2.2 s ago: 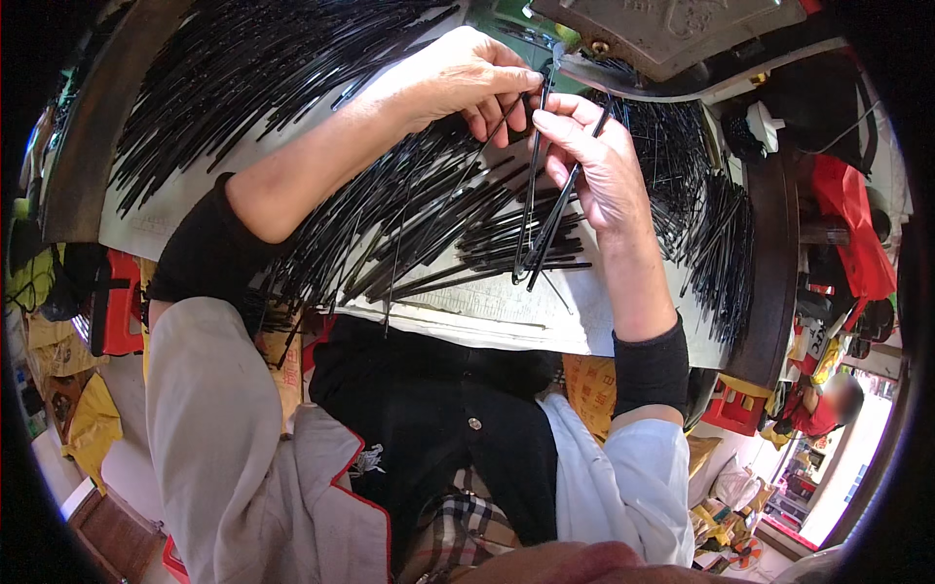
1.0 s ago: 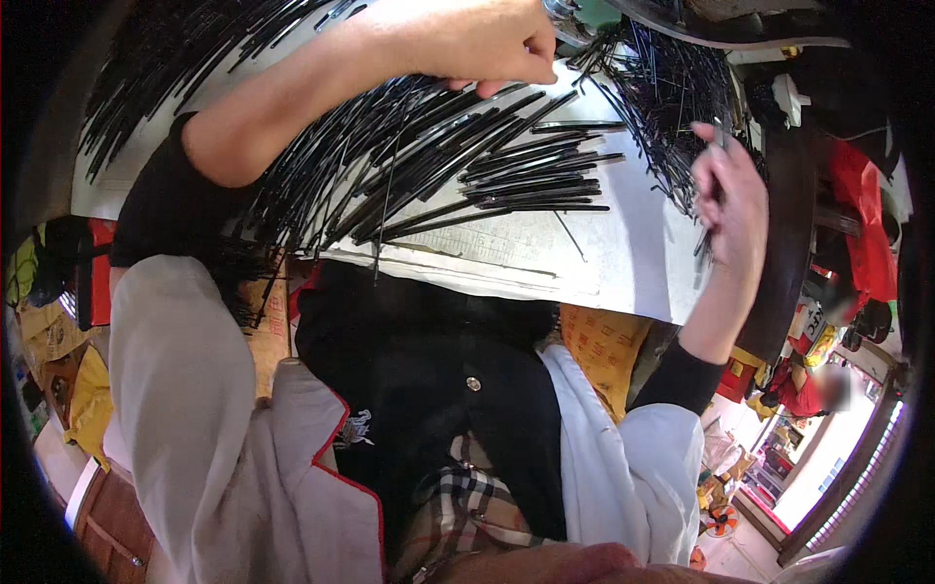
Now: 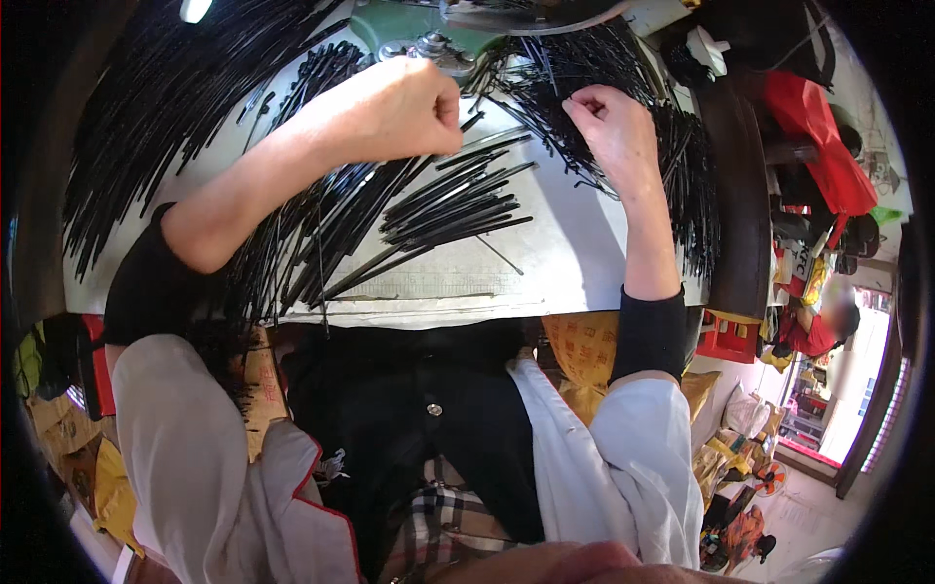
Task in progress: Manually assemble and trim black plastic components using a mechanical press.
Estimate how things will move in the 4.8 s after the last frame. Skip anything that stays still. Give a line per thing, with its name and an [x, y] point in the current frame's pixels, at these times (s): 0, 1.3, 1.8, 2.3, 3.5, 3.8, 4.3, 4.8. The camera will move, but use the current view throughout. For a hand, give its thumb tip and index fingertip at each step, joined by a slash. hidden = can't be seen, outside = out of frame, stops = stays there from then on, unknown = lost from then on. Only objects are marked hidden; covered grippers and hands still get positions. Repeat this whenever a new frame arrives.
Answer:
long black hinged rib: hidden [407, 146] [412, 143] [412, 129] [392, 119] [404, 125] [409, 133] [380, 108]
short black strut with wire: hidden hidden hidden hidden [625, 92] [566, 125] [524, 128] [488, 133]
left hand: [445, 133]/[433, 128] [447, 113]/[443, 119] [458, 108]/[451, 115] [460, 96]/[456, 97] [432, 95]/[431, 97] [443, 106]/[453, 100] [456, 106]/[454, 113] [424, 82]/[413, 100]
right hand: [574, 104]/[576, 103] [491, 93]/[477, 91] [495, 92]/[482, 90] [487, 91]/[478, 89] [633, 100]/[625, 88] [562, 133]/[564, 115] [455, 195]/[422, 150] [484, 103]/[470, 92]

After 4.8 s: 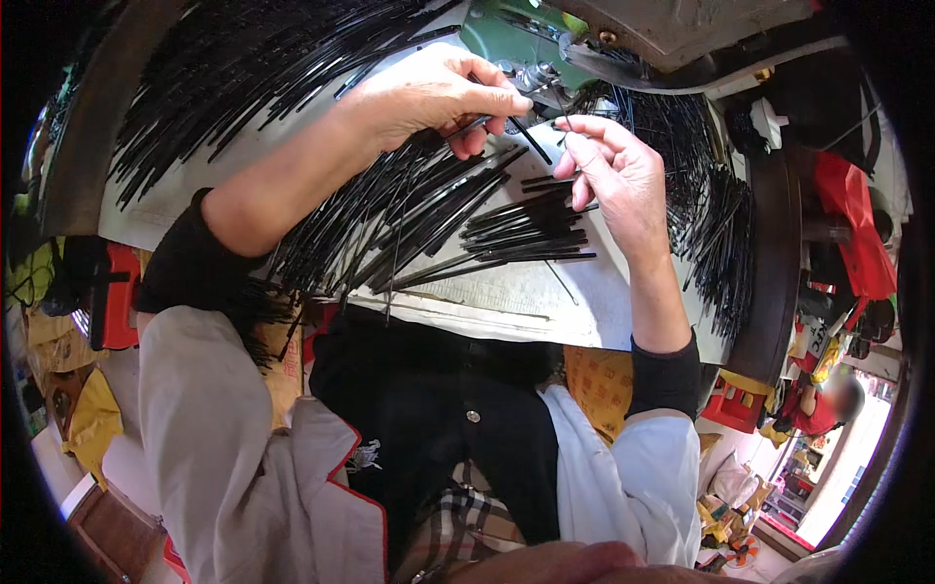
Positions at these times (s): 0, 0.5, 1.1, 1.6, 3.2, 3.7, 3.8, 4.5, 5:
long black hinged rib: [482, 121] [482, 110] [483, 88] [483, 80] [428, 54] [480, 73] [480, 73] [487, 80] [490, 85]
short black strut with wire: [573, 168] [570, 162] [577, 150] [580, 151] [580, 190] [570, 191] [571, 190] [572, 193] [552, 176]
left hand: [530, 108]/[513, 121] [524, 97]/[506, 115] [539, 79]/[520, 95] [541, 71]/[515, 91] [442, 48]/[430, 34] [484, 79]/[471, 70] [484, 77]/[471, 70] [489, 82]/[481, 68] [506, 87]/[492, 99]
right hand: [576, 140]/[562, 126] [569, 137]/[552, 129] [574, 119]/[557, 110] [575, 115]/[556, 109] [561, 115]/[538, 111] [543, 121]/[520, 115] stops

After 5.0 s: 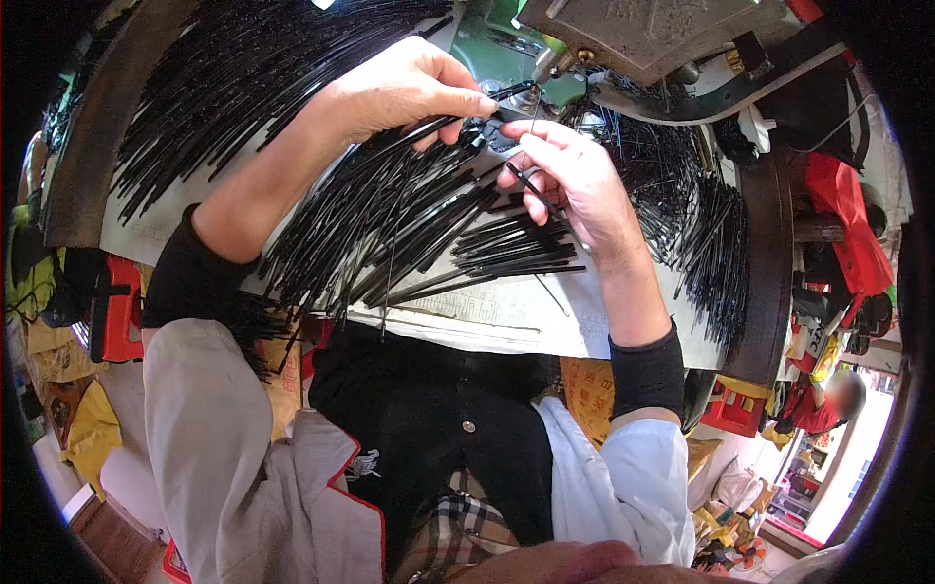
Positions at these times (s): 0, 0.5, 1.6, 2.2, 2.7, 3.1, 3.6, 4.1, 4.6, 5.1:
long black hinged rib: [475, 105] [493, 126] [517, 77] [520, 80] [520, 76] [524, 75] [524, 80] [523, 77] [523, 78] [536, 101]
short black strut with wire: [538, 193] [545, 179] [583, 101] [584, 101] [579, 99] [581, 99] [580, 100] [580, 99] [580, 100] [600, 136]
left hand: [490, 107]/[478, 119] [495, 147]/[476, 149] [512, 67]/[495, 84] [505, 71]/[488, 83] [506, 68]/[488, 80] [507, 66]/[492, 78] [500, 68]/[484, 80] [503, 66]/[486, 77] [500, 68]/[483, 77] [507, 73]/[486, 87]
right hand: [527, 139]/[503, 136] [518, 155]/[506, 148] [601, 103]/[581, 94] [589, 107]/[584, 98] [590, 101]/[583, 97] [591, 101]/[582, 97] [585, 102]/[578, 97] [588, 100]/[580, 95] [589, 102]/[577, 97] [608, 108]/[596, 100]

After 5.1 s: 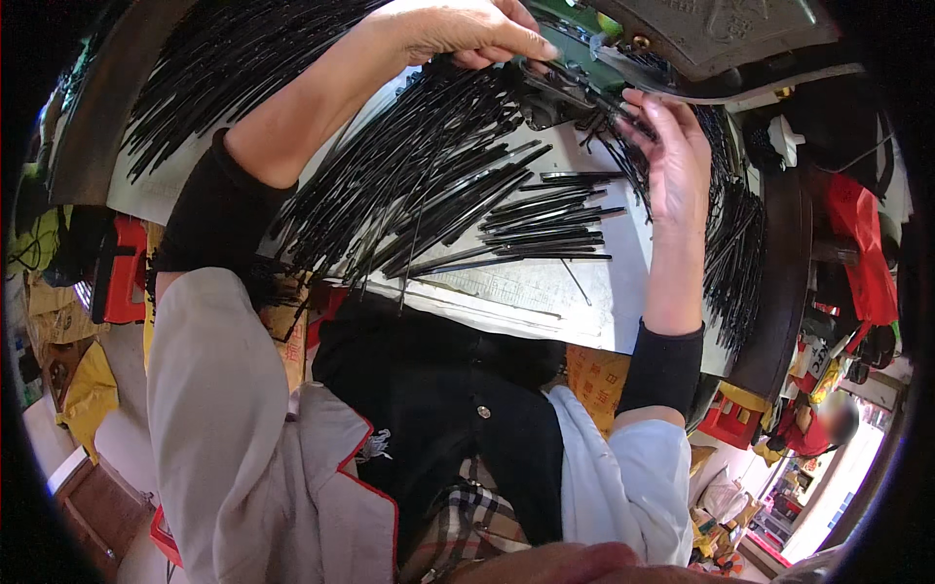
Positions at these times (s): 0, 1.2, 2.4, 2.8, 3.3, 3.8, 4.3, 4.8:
long black hinged rib: [577, 85] [570, 166] [562, 188] [564, 182] [560, 177] [545, 177] [579, 174] [556, 172]
short black strut with wire: [637, 127] [608, 225] [584, 252] [580, 246] [567, 240] [546, 240] [595, 233] [562, 231]
thin black rod: hidden [359, 116] [436, 154] [442, 134] [461, 131] [467, 139] [495, 132] [509, 150]
left hand: [552, 53]/[527, 64] [478, 40]/[454, 44] [526, 76]/[529, 62] [552, 69]/[559, 63] [569, 64]/[576, 58] [570, 66]/[555, 73] [576, 58]/[559, 72] [579, 80]/[565, 96]
right hand: [648, 100]/[636, 91] [567, 152]/[556, 144] [554, 152]/[544, 128] [562, 142]/[551, 117] [568, 131]/[561, 108] [563, 124]/[553, 115] [578, 116]/[567, 111] [569, 113]/[560, 120]

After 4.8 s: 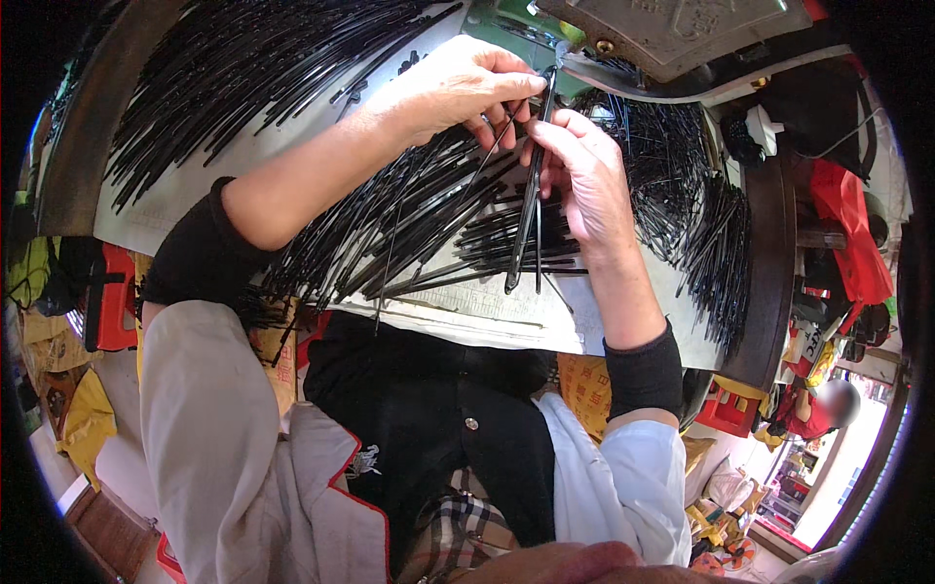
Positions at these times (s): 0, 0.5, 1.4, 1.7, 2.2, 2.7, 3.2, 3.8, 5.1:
long black hinged rib: [530, 182] [534, 188] [522, 183] [514, 188] [523, 191] [477, 173] [497, 173] [492, 163] [502, 173]
short black strut with wire: [539, 241] [547, 243] [539, 240] [532, 249] [545, 248] [519, 222] [491, 251] hidden hidden
left hand: [549, 89]/[536, 105] [553, 92]/[531, 111] [555, 81]/[527, 110] [551, 85]/[523, 113] [557, 84]/[527, 110] [499, 63]/[493, 76] [470, 39]/[475, 54] [459, 30]/[467, 37] [461, 30]/[468, 41]
right hand: [541, 122]/[532, 129] [546, 118]/[538, 122] [540, 104]/[531, 110] [536, 108]/[526, 113] [544, 104]/[534, 112] [523, 96]/[514, 110] [523, 96]/[508, 110] [495, 116]/[479, 127] [501, 119]/[469, 129]

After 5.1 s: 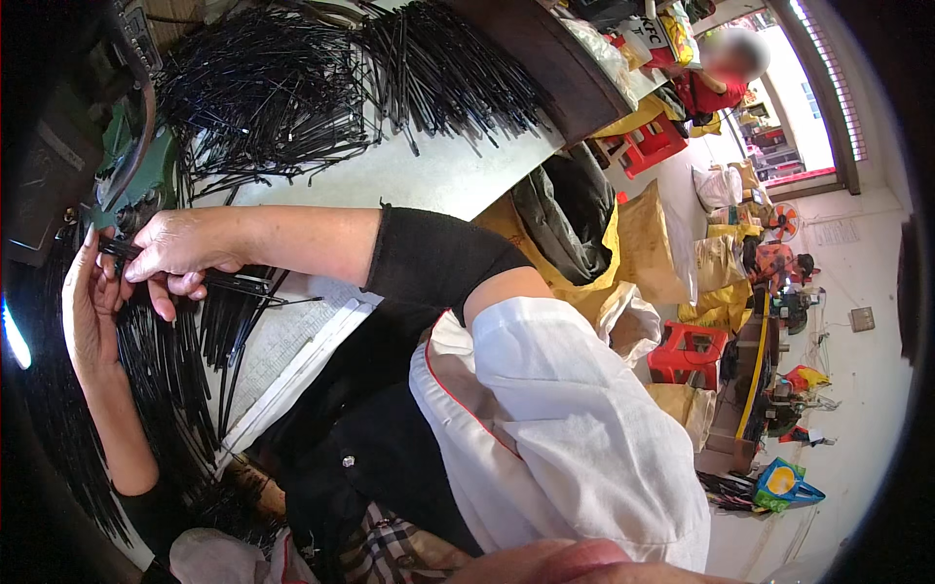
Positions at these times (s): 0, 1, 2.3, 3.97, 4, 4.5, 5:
right hand: [132, 279]/[137, 301] [129, 280]/[136, 301] [450, 39]/[465, 13] [433, 73]/[436, 37] [433, 74]/[436, 38] [437, 71]/[425, 33] [402, 69]/[387, 42]

